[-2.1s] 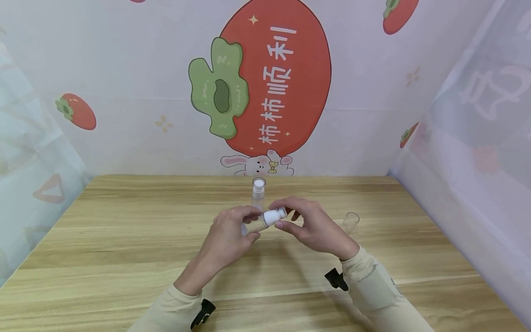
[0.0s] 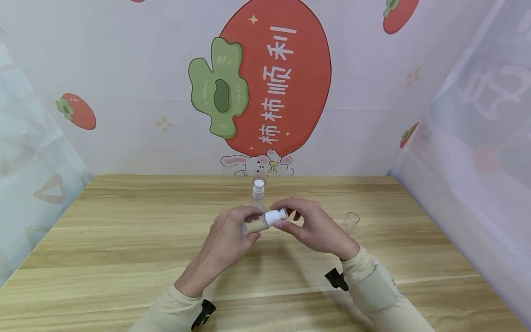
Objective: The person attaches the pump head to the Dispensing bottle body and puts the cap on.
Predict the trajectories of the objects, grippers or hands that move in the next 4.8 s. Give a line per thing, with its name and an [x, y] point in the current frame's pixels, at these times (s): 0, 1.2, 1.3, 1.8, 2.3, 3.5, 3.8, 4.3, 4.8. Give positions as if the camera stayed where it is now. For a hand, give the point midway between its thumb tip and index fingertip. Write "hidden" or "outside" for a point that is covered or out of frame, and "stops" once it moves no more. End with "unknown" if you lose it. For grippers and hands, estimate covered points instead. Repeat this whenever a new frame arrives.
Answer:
right hand: [268, 221] [268, 220] [269, 219] [267, 221] [267, 222] [284, 211] [295, 206] [310, 199] [321, 198]

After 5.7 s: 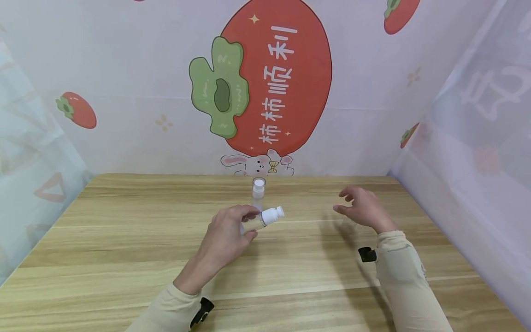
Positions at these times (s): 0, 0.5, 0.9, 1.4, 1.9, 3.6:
right hand: [334, 203] [336, 210] [336, 216] [340, 222] [342, 224] [339, 219]

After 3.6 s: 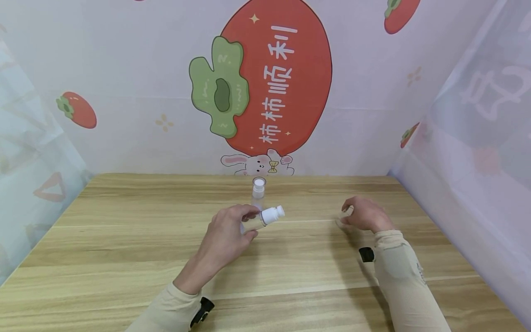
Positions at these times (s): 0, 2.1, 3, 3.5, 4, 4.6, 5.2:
clear plastic cap: [346, 216] [324, 200] [311, 200] [304, 201] [300, 201] [295, 206] [293, 207]
right hand: [339, 219] [314, 199] [304, 200] [299, 201] [296, 202] [291, 206] [290, 207]

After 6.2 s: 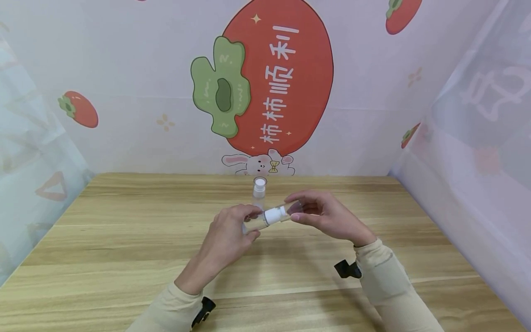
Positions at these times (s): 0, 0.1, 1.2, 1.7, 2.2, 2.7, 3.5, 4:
clear dispensing bottle body: [255, 223] [256, 223] [258, 224] [258, 226] [258, 224] [256, 224] [232, 219] [231, 222]
white pump head: [275, 215] [276, 215] [279, 216] [280, 219] [278, 217] [277, 216] [236, 201] [231, 203]
clear plastic cap: [290, 209] [289, 210] [281, 215] [280, 219] [279, 217] [278, 216] [237, 199] [231, 202]
left hand: [257, 226] [257, 226] [262, 227] [263, 229] [263, 227] [260, 225] [231, 212] [228, 214]
right hand: [285, 212] [283, 213] [275, 217] [275, 221] [272, 220] [273, 215] [283, 212] [284, 214]

